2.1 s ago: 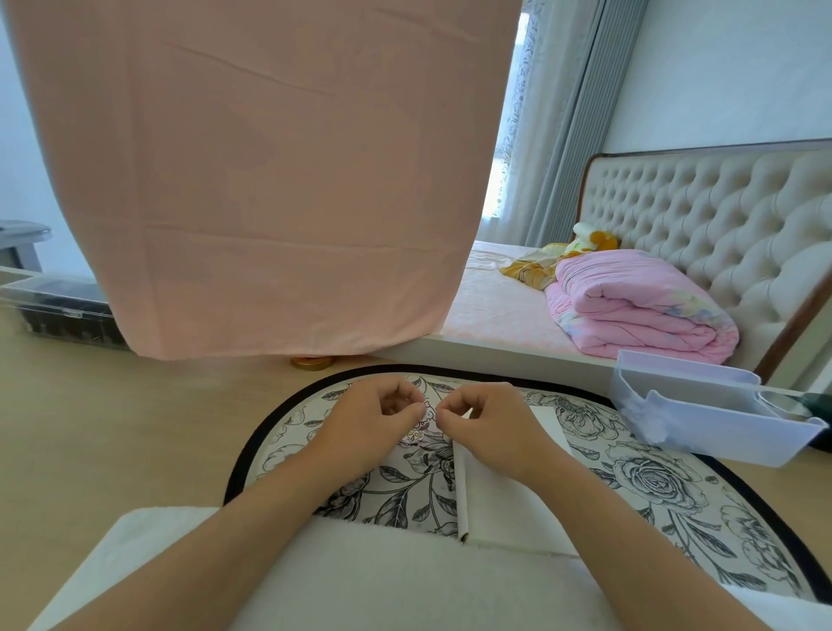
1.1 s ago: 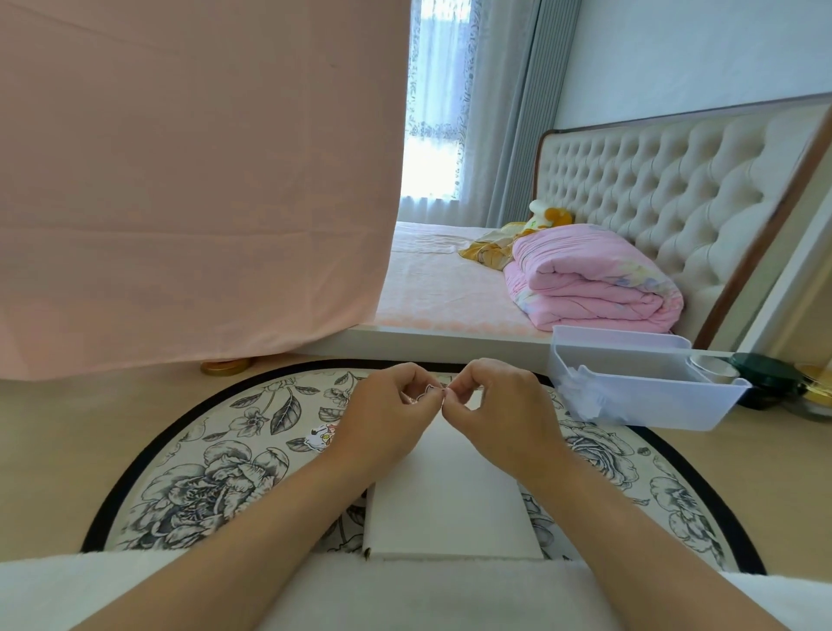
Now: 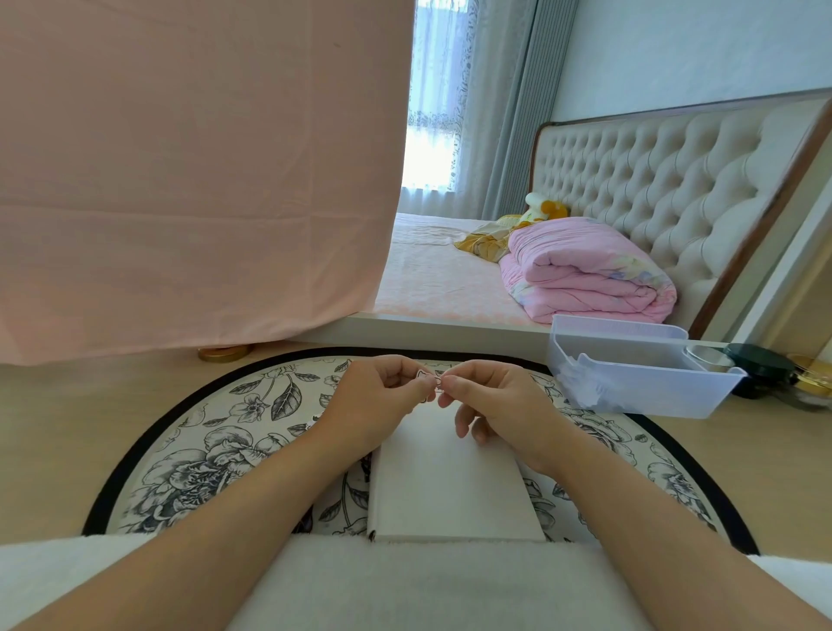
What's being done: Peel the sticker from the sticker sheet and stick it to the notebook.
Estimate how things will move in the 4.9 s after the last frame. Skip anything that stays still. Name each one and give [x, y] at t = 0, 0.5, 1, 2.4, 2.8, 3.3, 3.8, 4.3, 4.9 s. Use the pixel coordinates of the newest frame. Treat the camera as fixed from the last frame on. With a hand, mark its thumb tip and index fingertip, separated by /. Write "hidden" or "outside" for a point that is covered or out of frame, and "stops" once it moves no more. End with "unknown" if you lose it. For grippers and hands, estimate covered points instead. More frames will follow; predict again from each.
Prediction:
left hand: [430, 378]/[433, 387] [431, 380]/[436, 388] [436, 377]/[425, 368] [429, 382]/[431, 391] [427, 374]/[427, 385] [432, 369]/[432, 355] [430, 374]/[430, 377] [435, 376]/[431, 376] [433, 377]/[439, 387]

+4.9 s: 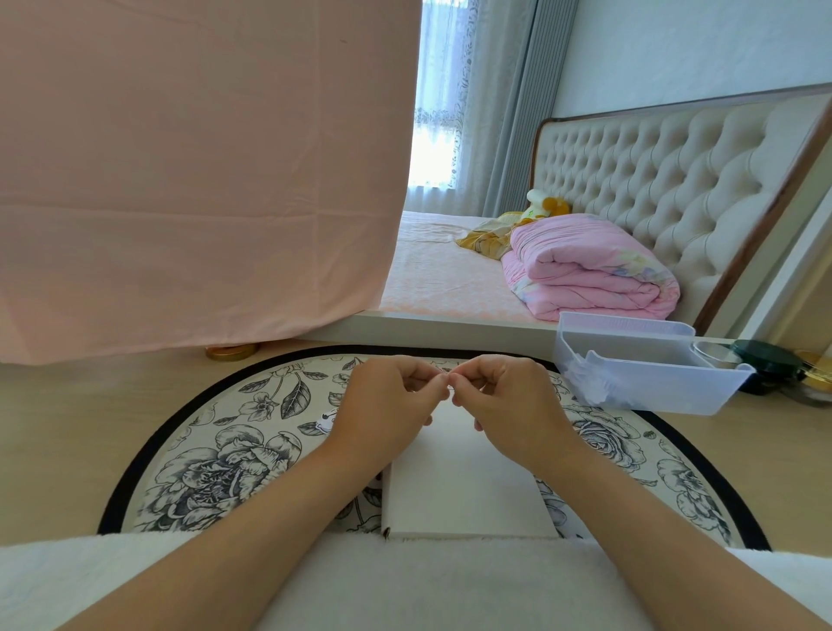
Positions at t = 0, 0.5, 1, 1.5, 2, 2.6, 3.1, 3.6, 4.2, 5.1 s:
black-and-white cartoon sticker: [449, 376] [445, 376] [445, 369] [480, 368] [527, 361] [482, 359] [470, 340] [461, 344] [464, 364] [475, 385]
white sticker backing paper: hidden hidden hidden [491, 365] [615, 321] hidden hidden hidden hidden hidden
left hand: [443, 375]/[449, 385] [439, 375]/[440, 386] [441, 367]/[446, 376] [466, 368]/[472, 380] [509, 357]/[515, 370] [466, 358]/[473, 372] [454, 349]/[459, 359] [451, 347]/[454, 359] [452, 359]/[456, 368] [453, 393]/[460, 388]
right hand: [454, 376]/[447, 390] [454, 374]/[448, 388] [454, 368]/[448, 370] [500, 359]/[494, 364] [623, 319]/[619, 319] [481, 375]/[484, 356] [481, 341]/[475, 344] [478, 352]/[466, 347] [472, 365]/[474, 366] [476, 376]/[484, 382]

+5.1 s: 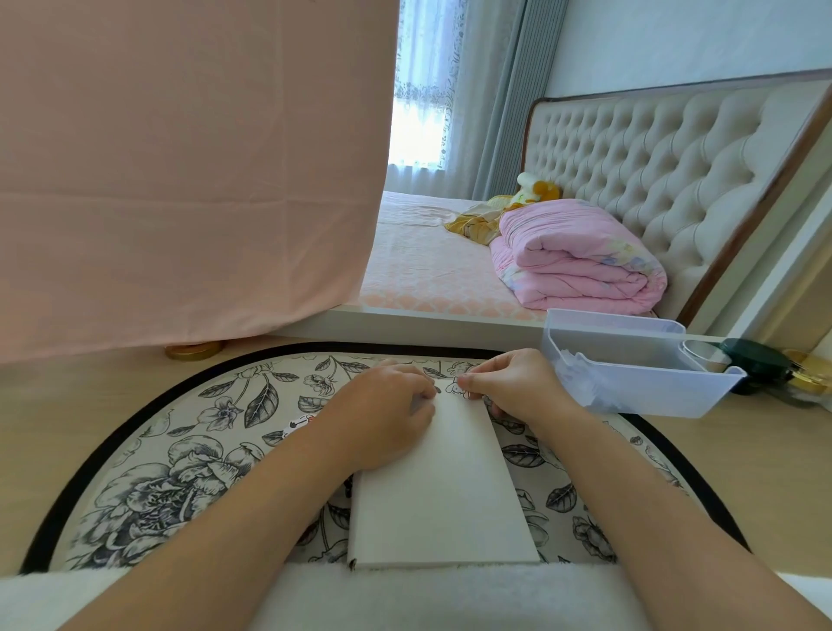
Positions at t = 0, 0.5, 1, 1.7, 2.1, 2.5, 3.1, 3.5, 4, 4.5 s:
left hand: [432, 398]/[440, 392] [446, 404]/[453, 379] [449, 405]/[466, 380] [446, 410]/[453, 389] [446, 409]/[457, 386] [452, 407]/[466, 374] [458, 413]/[461, 391] [448, 411]/[460, 398] [358, 384]/[382, 363] [293, 427]/[310, 395]
right hand: [458, 379]/[465, 386] [460, 386]/[465, 391] [489, 382]/[462, 369] [486, 416]/[470, 411] [484, 414]/[470, 409] [479, 415]/[461, 395] [481, 423]/[469, 409] [486, 423]/[475, 424] [403, 411]/[384, 393] [315, 421]/[301, 402]

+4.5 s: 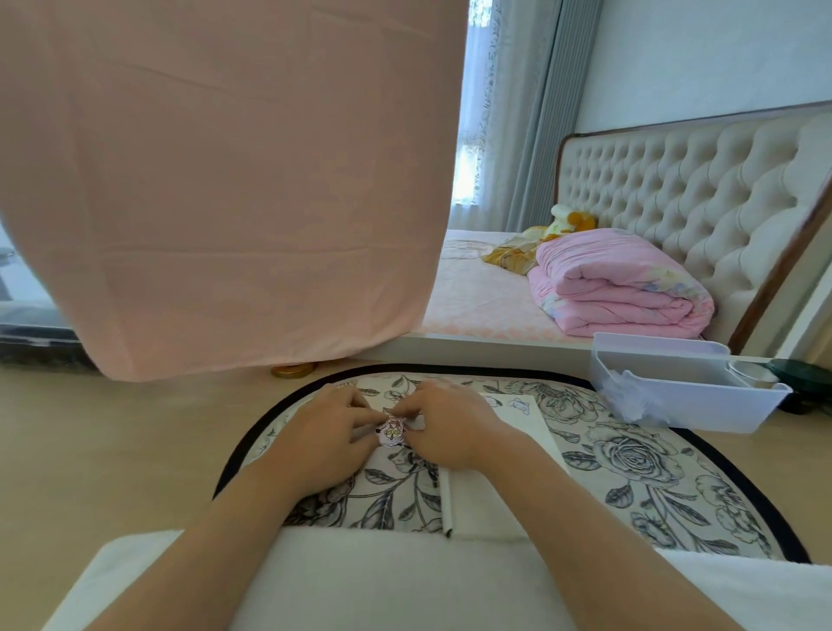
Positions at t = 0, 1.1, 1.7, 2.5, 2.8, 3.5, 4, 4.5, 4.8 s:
colorful cartoon sticker: [393, 428] [405, 403] [411, 398] [481, 394] [473, 397] [472, 400] [479, 391] [474, 397] [473, 396]
left hand: [384, 430]/[395, 405] [385, 426]/[396, 402] [404, 397]/[416, 381] [483, 390]/[483, 392] [472, 393]/[477, 400] [471, 392]/[477, 399] [480, 391]/[482, 390] [473, 394]/[477, 394] [472, 393]/[476, 394]
right hand: [403, 425]/[388, 410] [405, 407]/[401, 392] [421, 400]/[416, 391] [490, 384]/[486, 394] [483, 393]/[479, 401] [481, 392]/[484, 401] [483, 390]/[477, 401] stops

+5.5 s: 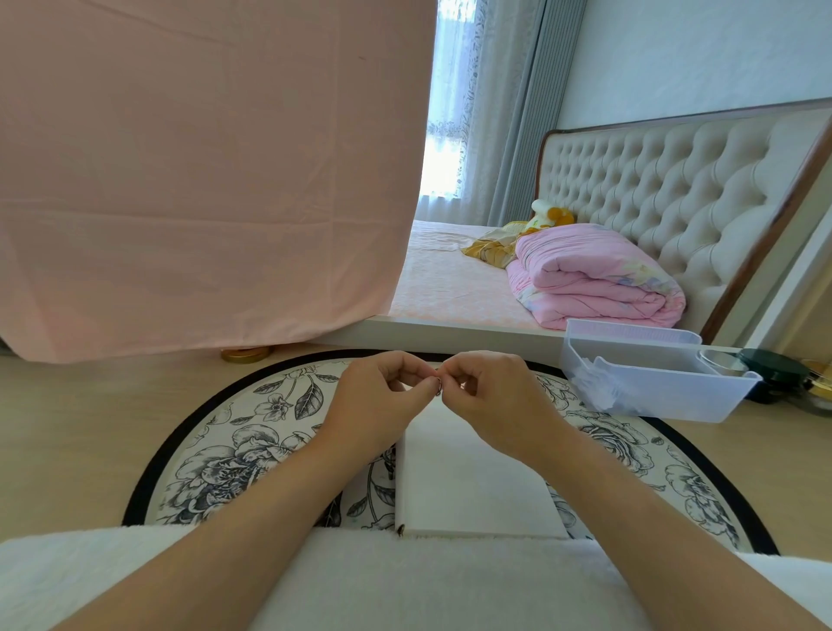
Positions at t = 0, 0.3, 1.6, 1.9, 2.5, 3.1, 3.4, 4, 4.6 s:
colorful cartoon sticker: [438, 377] [428, 376] [434, 373] [435, 374] [482, 374] [518, 376] [501, 369] [416, 372] [415, 380]
white sticker backing paper: hidden hidden hidden hidden [498, 372] [618, 337] hidden hidden hidden
left hand: [436, 380]/[440, 380] [436, 372]/[426, 355] [429, 372]/[433, 385] [433, 369]/[439, 382] [477, 374]/[482, 385] [512, 377]/[522, 392] [494, 372]/[502, 387] [399, 363]/[405, 369] [406, 379]/[407, 388]
right hand: [445, 381]/[440, 392] [447, 373]/[437, 385] [442, 369]/[434, 379] [443, 365]/[440, 375] [504, 359]/[503, 371] [624, 338]/[615, 331] [521, 370]/[522, 352] [425, 361]/[424, 373] [420, 366]/[423, 364]

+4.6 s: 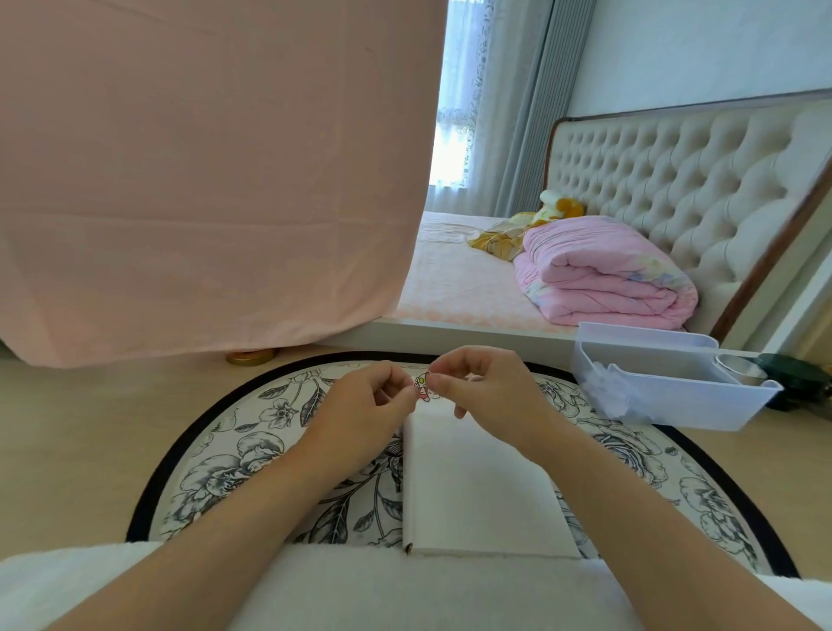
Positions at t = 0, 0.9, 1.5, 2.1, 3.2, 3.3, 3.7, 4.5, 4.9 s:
colorful cartoon sticker: [422, 386] [428, 405] [427, 406] [431, 415] stops
left hand: [414, 388]/[415, 397] [427, 443]/[435, 421] [428, 443]/[430, 417] [427, 433]/[434, 418] [434, 425]/[434, 429] [435, 426]/[436, 431] [442, 431]/[446, 422] [436, 428]/[435, 415] [434, 429]/[438, 405]
right hand: [428, 375]/[432, 372] [425, 397]/[434, 406] [425, 403]/[429, 410] [460, 398]/[430, 388] [450, 424]/[428, 415] [452, 424]/[429, 411] [453, 427]/[428, 411] [457, 432]/[426, 416] [452, 430]/[434, 428]

